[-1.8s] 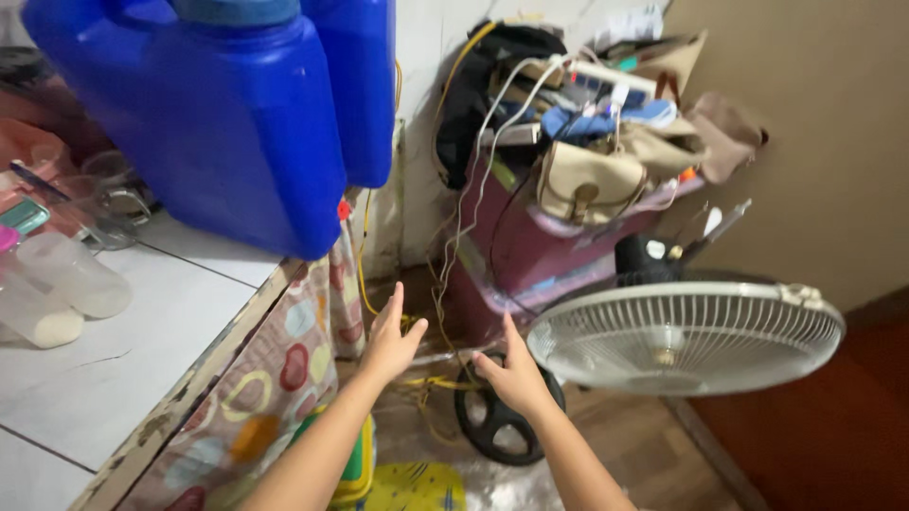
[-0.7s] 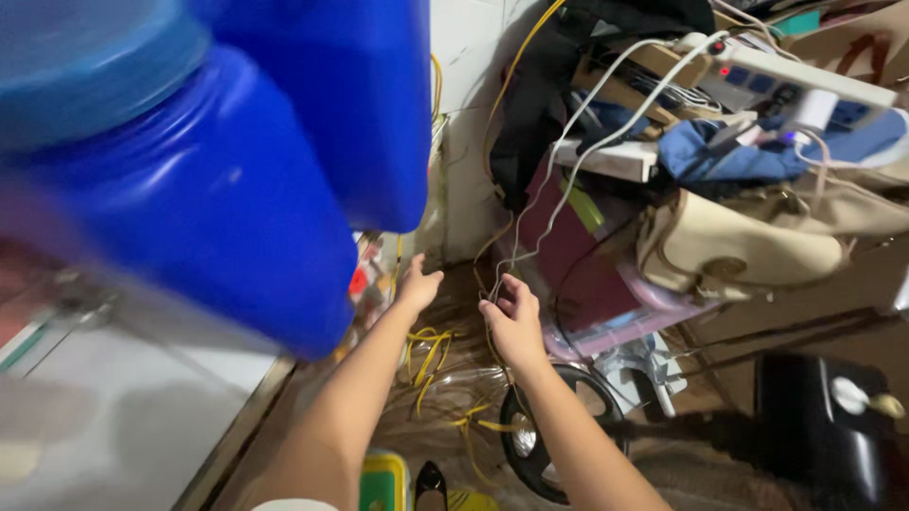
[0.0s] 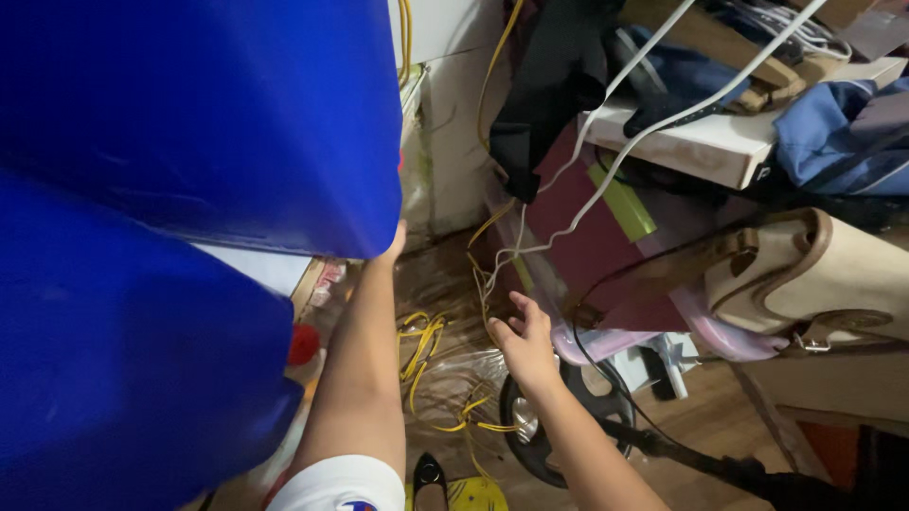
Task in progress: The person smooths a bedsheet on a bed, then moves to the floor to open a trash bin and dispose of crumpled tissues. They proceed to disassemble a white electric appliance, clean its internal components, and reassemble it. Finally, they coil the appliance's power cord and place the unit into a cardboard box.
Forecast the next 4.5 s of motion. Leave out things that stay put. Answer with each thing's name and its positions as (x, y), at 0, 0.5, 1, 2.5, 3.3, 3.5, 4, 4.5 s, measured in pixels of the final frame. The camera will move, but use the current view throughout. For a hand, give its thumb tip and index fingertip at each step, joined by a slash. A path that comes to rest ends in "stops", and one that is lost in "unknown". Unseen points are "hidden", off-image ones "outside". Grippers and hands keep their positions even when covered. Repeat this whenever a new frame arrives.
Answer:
yellow cable: (418, 338) (448, 231) (499, 309) (529, 419) (528, 328) (495, 293) (468, 295) (469, 299)
white-handled scissors: hidden hidden hidden (418, 331) (418, 331) (418, 331) (421, 320) (405, 352)
left hand: (402, 214)/(383, 183) (456, 228)/(451, 222) (499, 274)/(505, 286) (487, 443)/(511, 410) (416, 357)/(416, 341) (409, 348)/(409, 339) (423, 330)/(424, 315) (401, 354)/(401, 345)
right hand: (493, 321)/(514, 293) (488, 308)/(509, 279) (489, 342)/(482, 346) (516, 408)/(497, 403) (525, 335)/(530, 342) (489, 312)/(501, 298) (447, 317)/(470, 290) (452, 322)/(472, 295)

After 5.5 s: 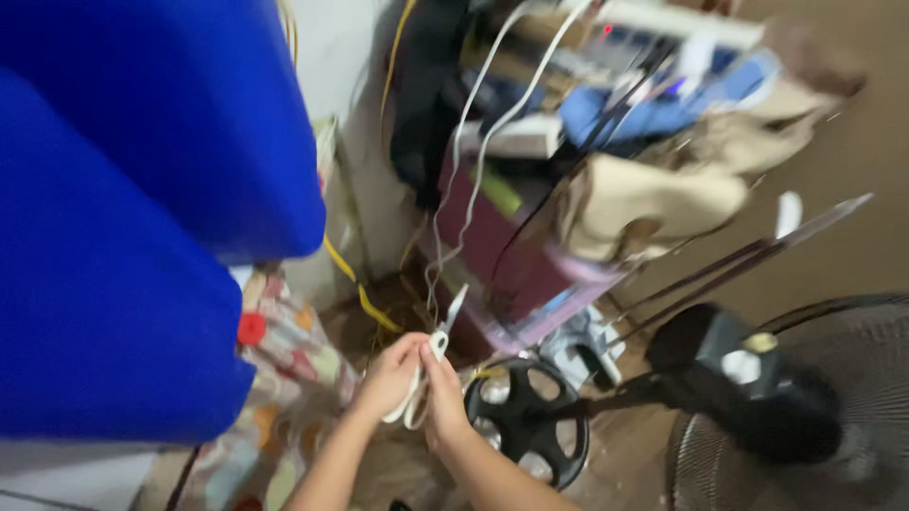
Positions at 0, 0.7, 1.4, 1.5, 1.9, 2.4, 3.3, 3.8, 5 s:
yellow cable: (376, 312) (376, 312) (376, 312) (376, 312) (376, 312) (376, 312) (361, 296) (413, 290) (467, 315)
white-handled scissors: (433, 352) (597, 210) (589, 85) (591, 79) (595, 86) (588, 87) stops
left hand: (420, 346)/(429, 341) (583, 253)/(585, 225) (572, 96)/(576, 89) (576, 87)/(577, 83) (575, 102)/(582, 70) (522, 122)/(525, 97) (367, 295)/(335, 284) (409, 279)/(419, 286) (451, 256)/(466, 281)
right hand: (428, 350)/(415, 345) (608, 197)/(592, 200) (637, 158)/(641, 149) (639, 162)/(640, 151) (644, 175)/(643, 165) (572, 187)/(577, 172) (438, 304)/(440, 290) (434, 325)/(448, 296) (488, 330)/(462, 350)

